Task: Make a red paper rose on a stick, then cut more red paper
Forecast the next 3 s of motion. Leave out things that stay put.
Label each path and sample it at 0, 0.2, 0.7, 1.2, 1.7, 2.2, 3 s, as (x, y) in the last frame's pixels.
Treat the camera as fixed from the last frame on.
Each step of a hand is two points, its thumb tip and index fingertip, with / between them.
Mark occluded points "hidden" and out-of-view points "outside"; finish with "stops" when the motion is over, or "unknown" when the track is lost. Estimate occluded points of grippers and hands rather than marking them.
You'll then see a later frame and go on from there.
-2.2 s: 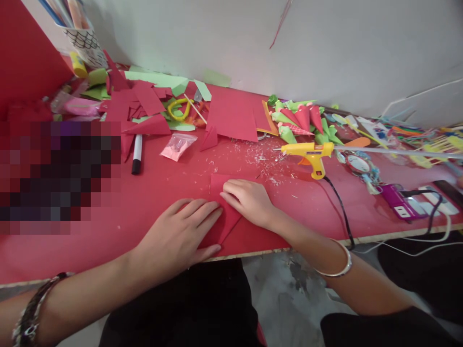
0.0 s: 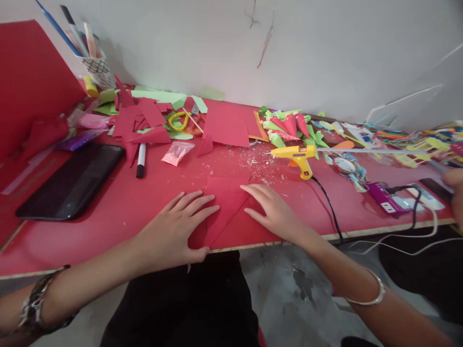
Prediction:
red paper sheet with folds: (226, 210) (229, 209) (227, 200) (215, 224) (215, 217) (212, 212) (218, 208)
left hand: (206, 244)/(219, 207) (213, 241)/(224, 206) (208, 203)/(211, 209) (192, 224)/(212, 216) (202, 234)/(202, 232) (197, 218)/(186, 221) (187, 221)/(216, 224)
right hand: (249, 206)/(241, 187) (245, 204)/(234, 193) (240, 216)/(231, 178) (234, 222)/(220, 220) (221, 231)/(220, 227) (218, 218)/(228, 220) (221, 213)/(229, 215)

